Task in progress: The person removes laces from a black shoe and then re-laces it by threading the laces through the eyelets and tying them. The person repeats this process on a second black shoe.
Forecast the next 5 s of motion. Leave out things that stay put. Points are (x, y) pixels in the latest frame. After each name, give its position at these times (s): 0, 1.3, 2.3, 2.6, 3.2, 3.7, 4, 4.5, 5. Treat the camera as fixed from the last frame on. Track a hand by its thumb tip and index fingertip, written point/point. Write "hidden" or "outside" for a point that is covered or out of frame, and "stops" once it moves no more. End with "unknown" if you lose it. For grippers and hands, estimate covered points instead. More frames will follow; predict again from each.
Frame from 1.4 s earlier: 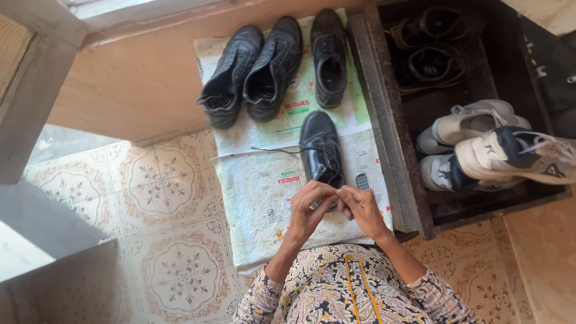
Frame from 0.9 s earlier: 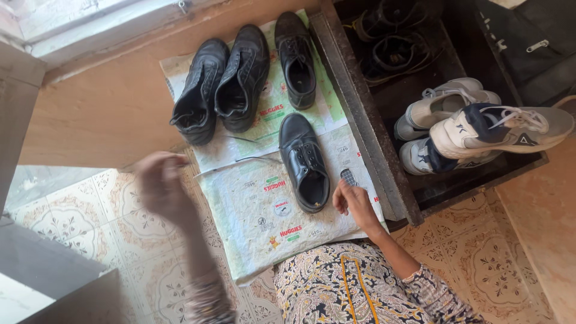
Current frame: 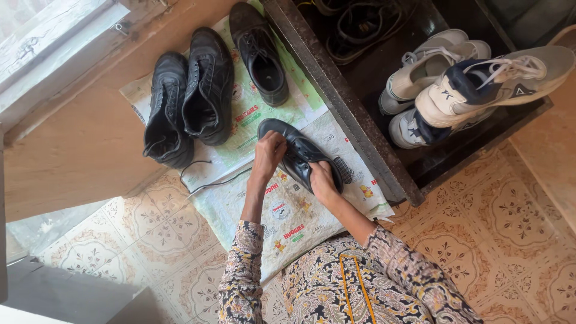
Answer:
black leather shoe: (300, 156) (299, 156) (298, 157) (295, 156) (292, 163) (290, 166) (289, 165) stops
black shoelace: (243, 171) (237, 172) (241, 172) (240, 165) (283, 159) (282, 157) (280, 158) stops
left hand: (284, 143)/(282, 141) (287, 141)/(285, 143) (284, 143)/(286, 139) (281, 146)/(284, 132) (334, 199)/(336, 187) (310, 175)/(308, 173) (304, 167)/(302, 166) (304, 165)/(301, 165) (302, 168)/(297, 171)
right hand: (310, 158)/(308, 153) (295, 157)/(301, 154) (291, 147)/(294, 140) (307, 163)/(307, 166) (342, 188)/(335, 191) (319, 168)/(314, 153) (313, 159)/(308, 150) (311, 164)/(305, 151) (307, 164)/(302, 160)

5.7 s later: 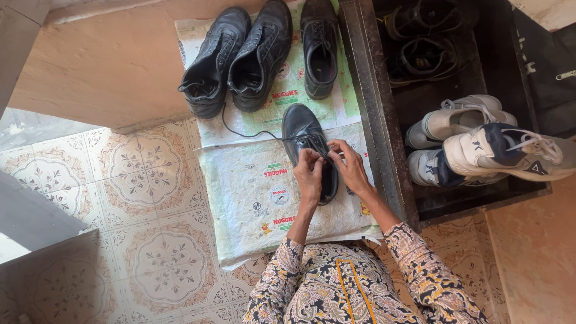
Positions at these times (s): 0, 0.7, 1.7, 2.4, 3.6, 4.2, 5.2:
black leather shoe: (309, 151) (315, 154) (315, 154) (315, 154) (314, 152) (312, 166) (311, 162)
black shoelace: (304, 142) (314, 150) (315, 144) (320, 149) (312, 147) (318, 154) (318, 151)
left hand: (321, 158)/(316, 155) (294, 153)/(293, 139) (293, 136)/(289, 128) (329, 185)/(333, 176) (275, 121)/(277, 117) (305, 151)/(305, 148) (302, 155)/(303, 154)
right hand: (331, 152)/(331, 148) (399, 112)/(397, 111) (337, 177)/(328, 173) (347, 171)/(327, 167) (328, 180)/(326, 174) (314, 173)/(313, 171) (308, 163)/(309, 160)

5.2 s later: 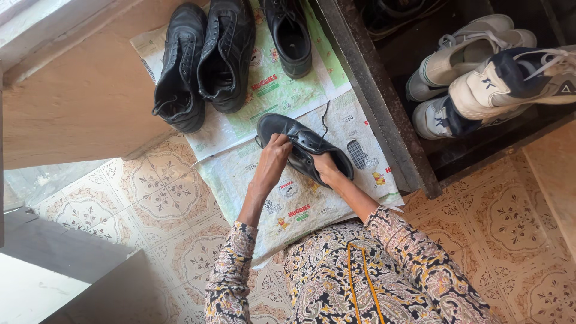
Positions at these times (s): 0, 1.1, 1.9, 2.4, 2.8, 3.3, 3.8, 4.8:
black leather shoe: (305, 150) (305, 151) (303, 154) (304, 157) (286, 155) stops
black shoelace: (304, 142) (305, 143) (304, 151) (301, 159) (291, 155) (286, 161) (284, 159) (286, 147)
left hand: (290, 151)/(290, 149) (288, 154)/(291, 146) (278, 141)/(284, 130) (320, 180)/(303, 169) (294, 180)/(287, 170) (294, 188)/(289, 182) (285, 182)/(283, 179) (287, 150)/(285, 148)
right hand: (304, 150)/(304, 146) (301, 145)/(302, 140) (342, 171)/(336, 171) (368, 176)/(367, 177) (310, 175)/(306, 171) (299, 180)/(299, 177) (297, 169)/(300, 167) (302, 151)/(294, 136)

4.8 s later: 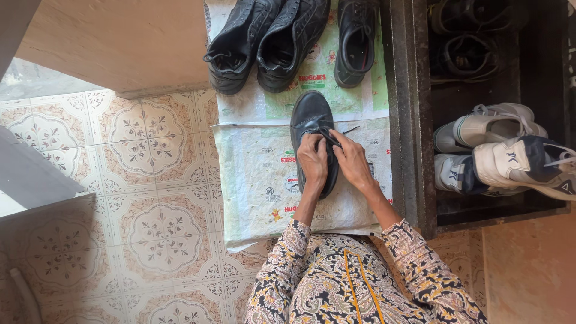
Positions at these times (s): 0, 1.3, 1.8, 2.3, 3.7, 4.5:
black leather shoe: (314, 142) (318, 142) (306, 161) (304, 158) (309, 157) (304, 158)
black shoelace: (322, 136) (327, 132) (331, 158) (310, 159) (310, 157) (307, 160)
left hand: (323, 139)/(321, 137) (327, 141)/(317, 127) (282, 162)/(291, 145) (292, 167)/(291, 167) (307, 158)/(309, 153) (244, 169)/(245, 167)
right hand: (336, 146)/(333, 129) (337, 129)/(337, 125) (400, 120)/(399, 119) (320, 153)/(318, 150) (321, 154)/(316, 141) (333, 151)/(323, 140)

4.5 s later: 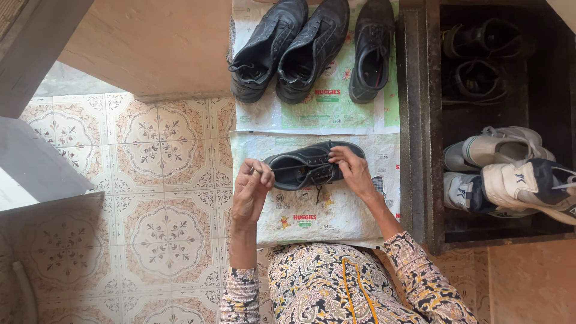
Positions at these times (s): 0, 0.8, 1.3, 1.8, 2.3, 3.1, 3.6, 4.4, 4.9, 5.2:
black leather shoe: (313, 166) (325, 163) (327, 165) (326, 164) (329, 166) (327, 168) (315, 170) stops
black shoelace: (318, 167) (330, 167) (334, 170) (334, 170) (336, 170) (338, 171) (320, 173) (318, 177) stops
left hand: (257, 172)/(258, 170) (321, 166)/(325, 160) (331, 178)/(335, 173) (331, 180)/(333, 176) (324, 176)/(327, 171) (314, 184)/(306, 181) (303, 172)/(310, 166) (311, 172)/(314, 168) (315, 173)/(316, 170) (315, 173)/(317, 171)
right hand: (343, 161)/(334, 150) (324, 183)/(335, 174) (330, 192)/(339, 178) (330, 190)/(337, 177) (339, 184)/(338, 175) (395, 169)/(396, 168) (327, 167)/(326, 161) (321, 169)/(327, 159) (323, 171)/(325, 159) (324, 172)/(322, 158)

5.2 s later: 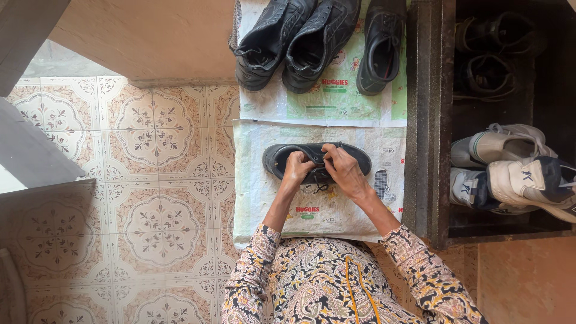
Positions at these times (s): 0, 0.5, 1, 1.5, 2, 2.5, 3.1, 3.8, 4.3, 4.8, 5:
black shoelace: (320, 169) (320, 169) (326, 169) (330, 168) (334, 168) (328, 165) (324, 165) (320, 168) stops
left hand: (316, 163)/(318, 162) (316, 164)/(316, 159) (322, 171)/(322, 159) (326, 167)/(325, 165) (333, 170)/(333, 164) (325, 165)/(321, 166) (303, 161)/(301, 165) (307, 162)/(306, 163) (314, 163)/(315, 160) stops
right hand: (327, 162)/(326, 148) (326, 161)/(324, 156) (333, 167)/(338, 152) (333, 168)/(336, 153) (337, 168)/(340, 150) (333, 170)/(332, 163) (335, 162)/(334, 157) (324, 161)/(324, 155) (324, 161)/(322, 153) (325, 162)/(325, 149) (324, 161)/(323, 154)

